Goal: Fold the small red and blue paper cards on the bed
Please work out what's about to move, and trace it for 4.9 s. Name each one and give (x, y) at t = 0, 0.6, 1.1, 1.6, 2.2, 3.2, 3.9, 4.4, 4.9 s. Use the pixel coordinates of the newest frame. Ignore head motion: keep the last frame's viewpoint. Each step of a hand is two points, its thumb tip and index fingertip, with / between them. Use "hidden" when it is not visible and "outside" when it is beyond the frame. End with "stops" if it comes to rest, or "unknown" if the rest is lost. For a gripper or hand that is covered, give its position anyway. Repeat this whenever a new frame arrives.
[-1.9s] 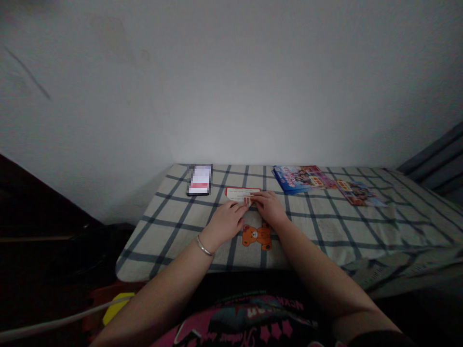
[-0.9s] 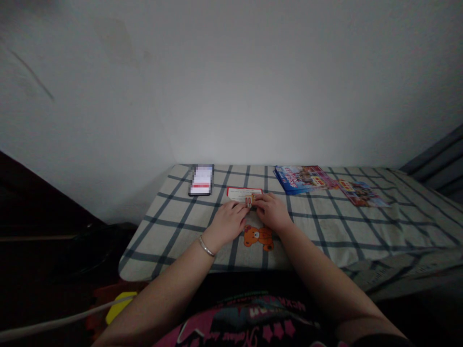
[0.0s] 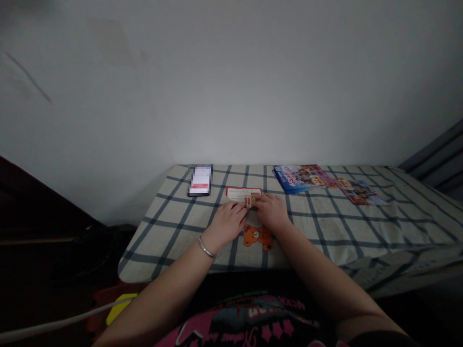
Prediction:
right hand: (258, 207)/(252, 205) (263, 203)/(261, 197) (257, 209)/(249, 201) (258, 208)/(250, 201) (258, 208)/(250, 201) (257, 206)/(251, 199) (255, 212)/(247, 201) (263, 202)/(259, 198) (254, 211)/(247, 209)

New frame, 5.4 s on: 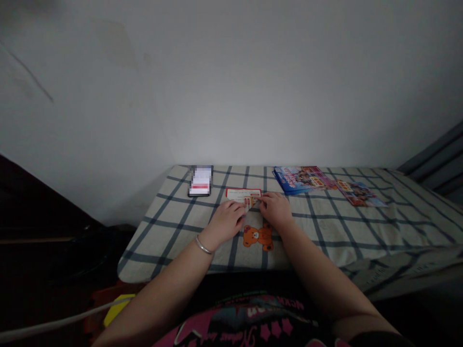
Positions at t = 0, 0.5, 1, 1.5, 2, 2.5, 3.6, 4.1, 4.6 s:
left hand: (244, 218)/(247, 217) (242, 215)/(244, 217) (237, 215)/(244, 205) (240, 217)/(248, 206) (241, 217)/(248, 204) (246, 220)/(246, 204) stops
right hand: (262, 202)/(258, 199) (262, 202)/(260, 194) (255, 211)/(249, 212) (263, 202)/(259, 195) (258, 207)/(251, 204) (256, 212)/(247, 210) (252, 206)/(249, 203) (249, 208)/(246, 207) (248, 211)/(247, 210)

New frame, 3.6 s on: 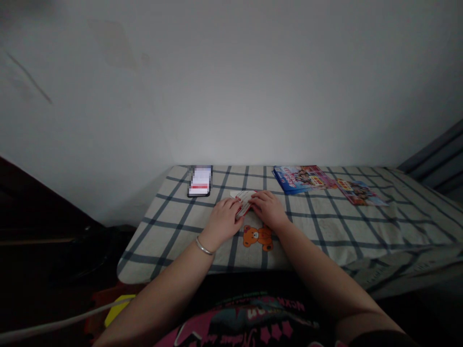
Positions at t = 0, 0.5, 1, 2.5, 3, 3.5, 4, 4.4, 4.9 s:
left hand: (242, 217)/(244, 205) (241, 217)/(243, 203) (240, 216)/(242, 204) (240, 215)/(242, 207) (241, 213)/(243, 208) (238, 209)/(239, 208) (239, 207)/(238, 209) (236, 208)/(240, 203) (245, 219)/(251, 209)
right hand: (252, 205)/(249, 203) (248, 208)/(246, 206) (248, 211)/(246, 209) (251, 214)/(250, 215) (250, 211)/(250, 213) (250, 206)/(250, 207) (250, 205)/(252, 206) (250, 203)/(252, 204) (254, 201)/(255, 202)

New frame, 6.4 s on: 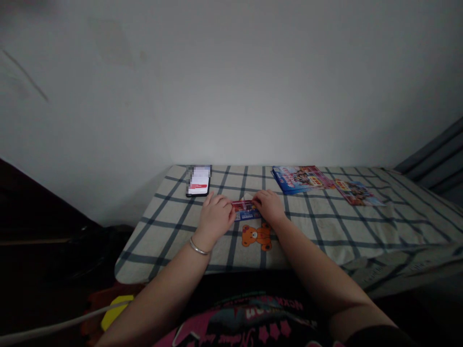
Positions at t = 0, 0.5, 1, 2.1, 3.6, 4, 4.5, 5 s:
left hand: (234, 209)/(235, 211) (247, 224)/(252, 211) (244, 218)/(243, 206) (240, 215)/(241, 206) (239, 216)/(240, 206) (238, 216)/(240, 209) (237, 214)/(239, 209) (237, 214)/(239, 203)

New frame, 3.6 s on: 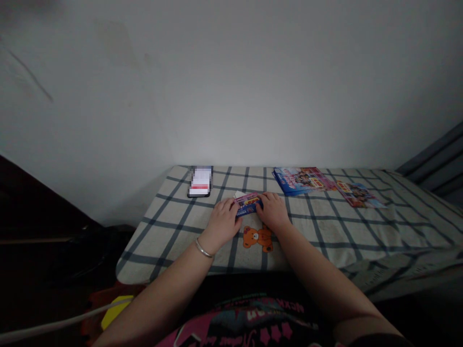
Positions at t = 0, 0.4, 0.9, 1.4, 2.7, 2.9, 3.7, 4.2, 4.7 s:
left hand: (240, 217)/(241, 207) (240, 217)/(241, 210) (238, 215)/(240, 210) (238, 215)/(241, 204) (236, 209)/(238, 193) (233, 207)/(233, 189) (238, 212)/(241, 203) (239, 213)/(244, 204) (239, 213)/(243, 207)
right hand: (257, 203)/(257, 196) (259, 202)/(259, 199) (260, 202)/(258, 202) (259, 205)/(256, 203) (258, 203)/(255, 201) (262, 199)/(260, 199) (255, 207)/(251, 206) (251, 211)/(249, 209) (250, 212)/(248, 210)

